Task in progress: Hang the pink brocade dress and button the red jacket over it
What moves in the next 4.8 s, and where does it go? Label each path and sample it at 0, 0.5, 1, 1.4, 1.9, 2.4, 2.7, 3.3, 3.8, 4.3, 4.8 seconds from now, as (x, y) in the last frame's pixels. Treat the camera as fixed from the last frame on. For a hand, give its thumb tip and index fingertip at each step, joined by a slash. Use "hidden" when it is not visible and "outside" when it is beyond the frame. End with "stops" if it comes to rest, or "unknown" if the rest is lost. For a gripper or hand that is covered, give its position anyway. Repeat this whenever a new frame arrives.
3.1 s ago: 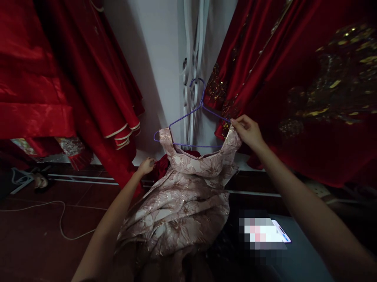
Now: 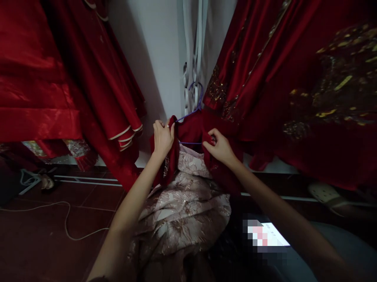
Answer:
red jacket with flower buttons: (200, 139) (197, 143) (197, 142) (197, 143) (197, 143) (197, 142) (197, 142) (197, 142) (197, 143) (198, 147) (198, 152)
left hand: (175, 125)/(171, 125) (194, 143)/(194, 139) (192, 152)/(192, 149) (198, 153)/(197, 150) (200, 151)/(198, 150) (203, 149)/(203, 149) (200, 150)/(200, 149) (203, 148)/(202, 148) (197, 153)/(196, 148) (198, 169)/(196, 155) (186, 157)/(194, 161)
right hand: (203, 142)/(208, 138) (196, 149)/(199, 145) (199, 151)/(198, 145) (201, 149)/(200, 144) (201, 149)/(201, 141) (201, 146)/(199, 138) (201, 147)/(199, 139) (202, 146)/(200, 139) (200, 151)/(202, 141) (220, 161)/(219, 164) (210, 160)/(207, 159)

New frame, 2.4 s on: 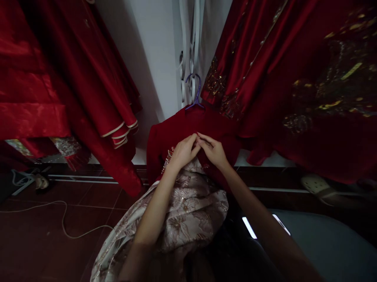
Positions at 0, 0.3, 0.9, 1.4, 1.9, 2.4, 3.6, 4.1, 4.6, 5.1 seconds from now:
red jacket with flower buttons: (194, 138) (195, 138) (195, 139) (194, 140) (195, 144) (196, 148) stops
left hand: (201, 146)/(200, 145) (197, 146)/(198, 145) (200, 145)/(199, 145) (195, 150)/(193, 144) (195, 166)/(194, 152) (183, 154)/(192, 158) (177, 154)/(174, 149) (175, 155)/(174, 151) (172, 158)/(172, 153) (170, 166)/(169, 156)
right hand: (199, 143)/(196, 134) (199, 144)/(196, 135) (200, 143)/(197, 135) (197, 147)/(200, 137) (218, 158)/(217, 160) (208, 157)/(204, 156) (181, 153)/(185, 151) (178, 151)/(180, 149) (184, 155)/(181, 155) (190, 174)/(189, 173)

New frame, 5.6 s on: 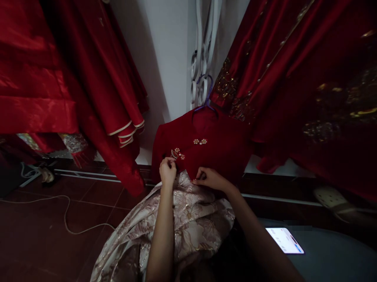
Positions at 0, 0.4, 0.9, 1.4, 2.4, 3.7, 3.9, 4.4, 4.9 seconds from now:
left hand: (173, 164)/(175, 160) (174, 165)/(177, 160) (173, 167)/(175, 159) (178, 178)/(174, 158) (186, 178)/(183, 174) (187, 178)/(189, 176) (184, 179)/(184, 174) (184, 181)/(187, 176) (187, 180)/(188, 176)
right hand: (195, 183)/(198, 179) (195, 184)/(198, 180) (195, 184)/(198, 180) (197, 183)/(199, 178) (203, 174)/(203, 171) (191, 175)/(189, 173) (191, 174)/(189, 171) (210, 160)/(210, 158) (203, 164)/(202, 163)

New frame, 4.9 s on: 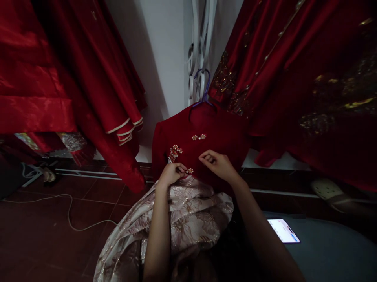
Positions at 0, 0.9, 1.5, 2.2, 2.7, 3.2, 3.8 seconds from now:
left hand: (187, 176)/(187, 171) (190, 171)/(188, 170) (179, 154)/(182, 152) (195, 147)/(194, 147) (205, 143)/(202, 138) (205, 138)/(203, 137) (197, 141)/(192, 138)
right hand: (202, 159)/(201, 159) (192, 172)/(191, 169) (205, 179)/(203, 173) (210, 184)/(208, 178) (214, 182)/(213, 177) (216, 175)/(214, 172) (199, 117)/(212, 112)

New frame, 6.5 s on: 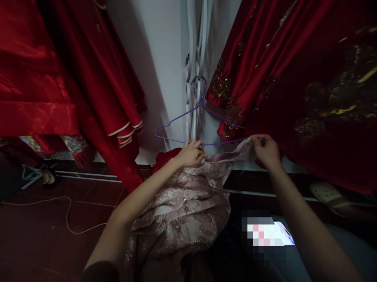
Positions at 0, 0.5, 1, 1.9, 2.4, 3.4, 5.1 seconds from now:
red jacket with flower buttons: (166, 158) (165, 160) (165, 160) (160, 169) (160, 169) (154, 157) (171, 147)
left hand: (205, 157)/(202, 158) (204, 162)/(199, 161) (203, 162)/(200, 163) (154, 141)/(157, 145) (156, 135)/(159, 139) (157, 128)/(154, 132) (174, 124)/(170, 121)
right hand: (255, 140)/(253, 139) (255, 142)/(254, 141) (240, 131)/(239, 129) (239, 122)/(238, 122) (239, 122)/(239, 124) (231, 124)/(231, 126) (208, 132)/(211, 129)

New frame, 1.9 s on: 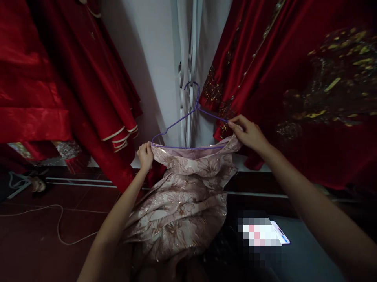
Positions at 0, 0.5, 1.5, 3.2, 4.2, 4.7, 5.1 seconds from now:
pink brocade dress: (183, 202) (181, 203) (182, 205) (175, 211) stops
red jacket with flower buttons: (156, 172) (156, 172) (149, 160) (165, 149) (192, 140) (194, 138) (201, 141)
left hand: (149, 144)/(152, 148) (151, 139)/(154, 142) (152, 131)/(149, 135) (168, 127)/(165, 124) (173, 132)/(165, 126) (169, 131)/(164, 124) (177, 134)/(170, 128)
right hand: (230, 125)/(229, 125) (229, 125)/(229, 127) (223, 127)/(222, 129) (202, 134)/(204, 132) (220, 152)/(214, 141) (274, 152)/(269, 146) (227, 169)/(232, 165)

